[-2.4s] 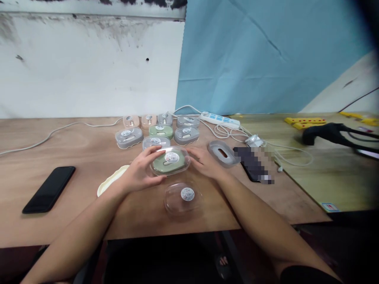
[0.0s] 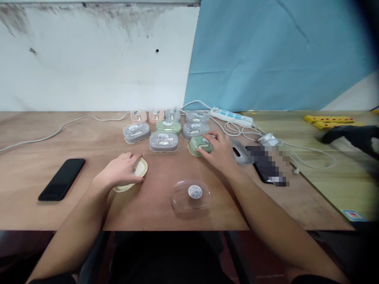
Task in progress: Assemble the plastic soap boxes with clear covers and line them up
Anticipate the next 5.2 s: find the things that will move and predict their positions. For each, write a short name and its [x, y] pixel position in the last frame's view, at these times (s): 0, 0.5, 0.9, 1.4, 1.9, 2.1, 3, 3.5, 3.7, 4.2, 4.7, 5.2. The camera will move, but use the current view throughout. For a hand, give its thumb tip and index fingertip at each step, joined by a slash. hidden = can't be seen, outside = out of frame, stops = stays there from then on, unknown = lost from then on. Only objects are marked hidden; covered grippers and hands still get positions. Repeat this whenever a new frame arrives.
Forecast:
cream soap box base: [130, 174] [145, 159] [156, 160] [167, 169] [168, 170] [168, 170] [169, 171] [166, 177] stops
grey slotted soap box tray: [239, 152] [239, 152] [239, 152] [234, 152] [234, 151] [235, 152] [186, 148] [173, 164] [169, 158] [166, 162] [168, 164] [172, 159]
left hand: [142, 177]/[142, 156] [152, 160]/[142, 135] [159, 169]/[149, 145] [163, 181]/[158, 167] [164, 185]/[164, 156] [166, 188]/[166, 157] [176, 186]/[176, 172] [160, 163]/[163, 152] [154, 154]/[152, 144] [155, 154]/[152, 160] [159, 154]/[154, 163] [161, 156]/[162, 155]
right hand: [199, 147]/[201, 134] [199, 150]/[200, 139] [192, 159]/[190, 149] [222, 142]/[225, 135] [233, 141]/[230, 133] [230, 142]/[231, 134] [200, 156]/[193, 145] [187, 171]/[181, 157] [191, 165]/[187, 148] [182, 158]/[181, 160] [182, 158]/[187, 167] [187, 154]/[187, 155]

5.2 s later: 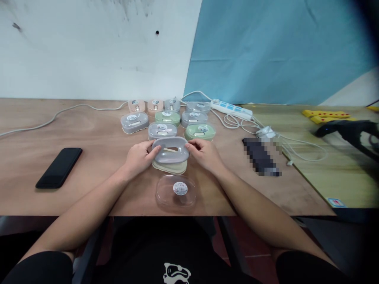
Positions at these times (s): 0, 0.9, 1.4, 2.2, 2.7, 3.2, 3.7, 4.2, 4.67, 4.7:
grey slotted soap box tray: [171, 150] [172, 157] stops
clear cover with sticker: [176, 192] [176, 192] [176, 192] [177, 192] [180, 190] [174, 152] stops
left hand: [160, 147]/[161, 146] [162, 150]/[161, 151] [162, 151]/[161, 150] [172, 215]/[180, 185] [170, 206]/[184, 181] [168, 167]/[168, 142] [169, 166]/[167, 141] [168, 169]/[167, 144] [165, 169]/[165, 143] [164, 169]/[164, 143]
right hand: [186, 145]/[185, 147] [183, 150]/[185, 151] [183, 151]/[184, 151] [186, 148]/[187, 149] [185, 148]/[187, 149] [192, 152]/[185, 133] [181, 171]/[178, 140] stops

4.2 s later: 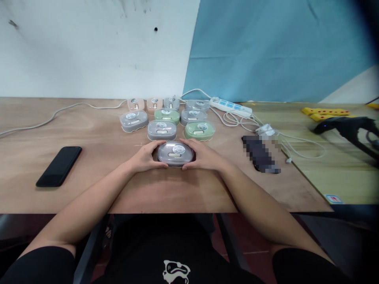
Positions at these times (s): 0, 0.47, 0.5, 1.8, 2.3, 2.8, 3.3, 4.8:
green soap box with clear cover: [199, 130] [199, 130] [199, 130] [195, 129] [198, 124] [200, 124] [200, 121] [199, 116]
grey slotted soap box tray: [175, 155] [172, 155] [172, 154] [142, 136] [145, 128] stops
clear cover with sticker: [175, 151] [173, 151] [172, 151] [142, 133] [145, 125] stops
left hand: [168, 167]/[167, 142] [164, 167]/[164, 141] [163, 167]/[164, 141] [140, 132]/[135, 123] [145, 127]/[146, 124] [148, 134]/[147, 124] stops
right hand: [182, 169]/[178, 139] [183, 170]/[178, 137] [183, 170]/[178, 137] [189, 139]/[194, 121] [190, 134]/[197, 119] [193, 134]/[201, 121] [196, 132]/[201, 121] [191, 133]/[190, 127]

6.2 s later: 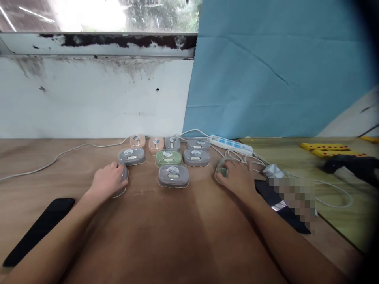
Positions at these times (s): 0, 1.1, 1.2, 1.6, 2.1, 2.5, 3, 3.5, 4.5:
green soap box with clear cover: [226, 170] [241, 176] stops
grey slotted soap box tray: [118, 179] [102, 179] [102, 179] [86, 180] [74, 172] [68, 179] stops
clear cover with sticker: [118, 177] [101, 178] [101, 178] [85, 178] [74, 170] [68, 178] stops
grey soap box with clear cover: [174, 175] [144, 200] [139, 202] [120, 201] [100, 193] [95, 194] stops
green soap box with clear cover: [169, 157] [142, 174] [137, 175] [119, 175] [106, 170] [102, 171] stops
grey soap box with clear cover: [197, 157] [203, 161] [206, 161] [210, 162] [219, 161] stops
grey soap box with clear cover: [172, 143] [172, 143] [172, 143] [172, 143] [172, 143] [174, 144] [180, 150] [193, 168] [206, 175]
grey soap box with clear cover: [198, 144] [198, 144] [198, 144] [198, 144] [199, 144] [207, 146] stops
peach slotted soap box tray: [156, 144] [156, 144] [156, 144] [156, 144] [156, 144] [156, 144] [158, 150] [159, 171] [169, 169]
clear cover with sticker: [156, 142] [156, 142] [156, 142] [156, 142] [156, 142] [156, 142] [159, 149] [159, 168] [164, 167]
left hand: [124, 178]/[122, 172] [146, 207]/[150, 177] [139, 209]/[145, 178] [121, 204]/[125, 177] [97, 194]/[109, 169] [161, 165]/[158, 144] [166, 159]/[160, 147] [163, 182]/[158, 167] [163, 173]/[160, 166]
right hand: [220, 169]/[223, 168] [198, 162]/[204, 156] [201, 162]/[205, 156] [205, 161]/[205, 155] [177, 151]/[183, 141] [179, 148]/[184, 140] [173, 158]/[178, 146] [192, 175]/[193, 164] [164, 180]/[169, 158]

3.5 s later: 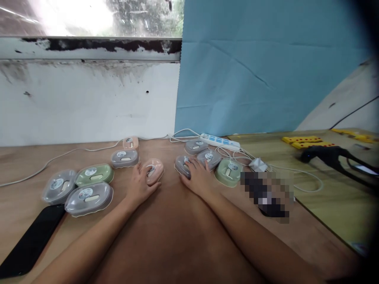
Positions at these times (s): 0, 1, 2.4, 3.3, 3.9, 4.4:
grey soap box with clear cover: [185, 166] [198, 173] stops
peach slotted soap box tray: [153, 171] [162, 168] [160, 171] [162, 167] [159, 163] [156, 162]
clear cover with sticker: [153, 169] [156, 166] [154, 152] [152, 155] [148, 154] [148, 154]
cream soap box base: hidden hidden [165, 172] [167, 168] [165, 165] [162, 162]
left hand: [156, 181]/[151, 167] [155, 173]/[153, 166] [148, 145]/[149, 151] [155, 161]/[155, 164] [161, 170]/[163, 163] [159, 168]/[159, 160]
right hand: [184, 173]/[185, 162] [156, 179]/[161, 158] [155, 187]/[165, 159] [158, 179]/[167, 158] [161, 175]/[164, 161] [161, 172]/[168, 155]

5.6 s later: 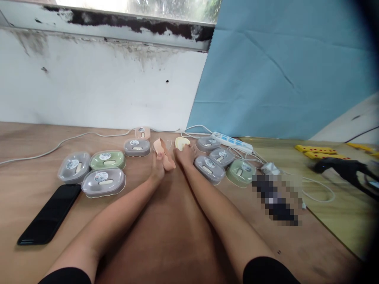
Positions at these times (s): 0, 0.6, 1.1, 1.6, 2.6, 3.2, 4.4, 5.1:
grey soap box with clear cover: [209, 169] [209, 169] [209, 169] [209, 169] [209, 169] [209, 169] [213, 172] [201, 179]
peach slotted soap box tray: [164, 155] [166, 155] [171, 155] [179, 149] [177, 145] [176, 144] [178, 140] [182, 141]
cream soap box base: [182, 144] [181, 147] [190, 147] [198, 146] stops
left hand: [161, 150]/[164, 147] [164, 151]/[166, 147] [166, 149]/[171, 151] [178, 146]/[174, 150] [175, 154]/[172, 147] [176, 154]/[172, 145] [192, 154]/[190, 144] [195, 181]/[197, 160]
right hand: [176, 148]/[184, 146] [174, 154]/[180, 148] [181, 153]/[189, 147] [184, 149]/[184, 143] [181, 152]/[185, 149] [187, 158]/[190, 143] [209, 179]/[210, 163] [202, 186]/[204, 169]

